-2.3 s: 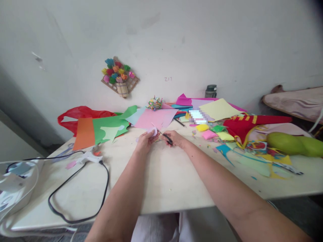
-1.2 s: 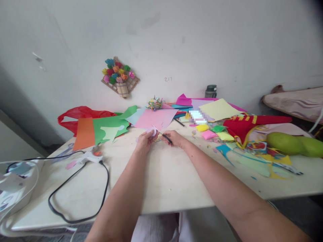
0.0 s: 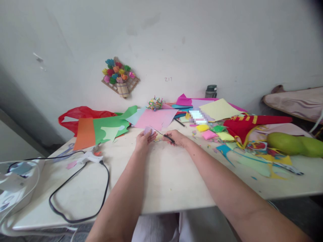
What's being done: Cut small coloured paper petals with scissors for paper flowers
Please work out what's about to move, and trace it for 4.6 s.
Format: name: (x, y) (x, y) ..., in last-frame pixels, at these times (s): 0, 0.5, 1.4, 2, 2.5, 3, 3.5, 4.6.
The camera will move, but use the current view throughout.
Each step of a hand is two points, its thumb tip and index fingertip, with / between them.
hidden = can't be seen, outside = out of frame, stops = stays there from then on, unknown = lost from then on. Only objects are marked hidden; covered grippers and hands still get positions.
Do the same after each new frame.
left hand: (152, 130)/(152, 130) (152, 129)/(151, 130) (152, 130)/(152, 129) (156, 131)/(153, 131) (157, 133)/(154, 135) (158, 136)/(156, 135) (156, 134)/(154, 135) (154, 133)/(153, 132)

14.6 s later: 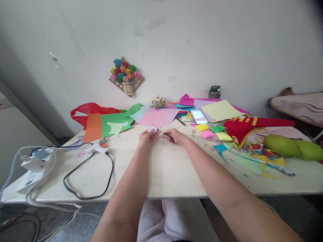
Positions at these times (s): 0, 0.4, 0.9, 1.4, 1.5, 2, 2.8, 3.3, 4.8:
black-handled scissors: (166, 134) (165, 133) (166, 132) (168, 130) (169, 129) (169, 128) (172, 125) (168, 127) (178, 121)
small lilac paper petal: (152, 129) (152, 128) (153, 129) (141, 127) (143, 130) hidden hidden hidden (142, 136)
small blue paper piece: hidden hidden hidden (166, 135) (166, 135) (166, 135) (166, 135) (169, 133) (170, 127)
left hand: (154, 130)/(155, 129) (153, 130)/(153, 129) (156, 131)/(155, 130) (140, 127)/(142, 130) (141, 129)/(142, 130) (144, 132)/(142, 130) (158, 136)/(158, 136) (158, 135)/(158, 135) (160, 130)/(160, 131)
right hand: (160, 137)/(166, 138) (161, 134)/(165, 138) (162, 134)/(165, 137) (163, 131)/(167, 134) (163, 130)/(167, 132) (165, 132)/(167, 131) (171, 130)/(172, 127) (171, 131)/(170, 128) (172, 125)/(175, 123)

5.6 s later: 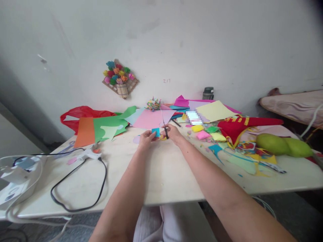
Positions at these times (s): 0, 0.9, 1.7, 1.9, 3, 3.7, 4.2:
black-handled scissors: (165, 128) (162, 135) stops
small blue paper piece: (156, 132) (150, 131) stops
left hand: (157, 132)/(155, 135) (151, 130)/(150, 132) stops
right hand: (160, 132)/(162, 128) (156, 136)/(161, 139) stops

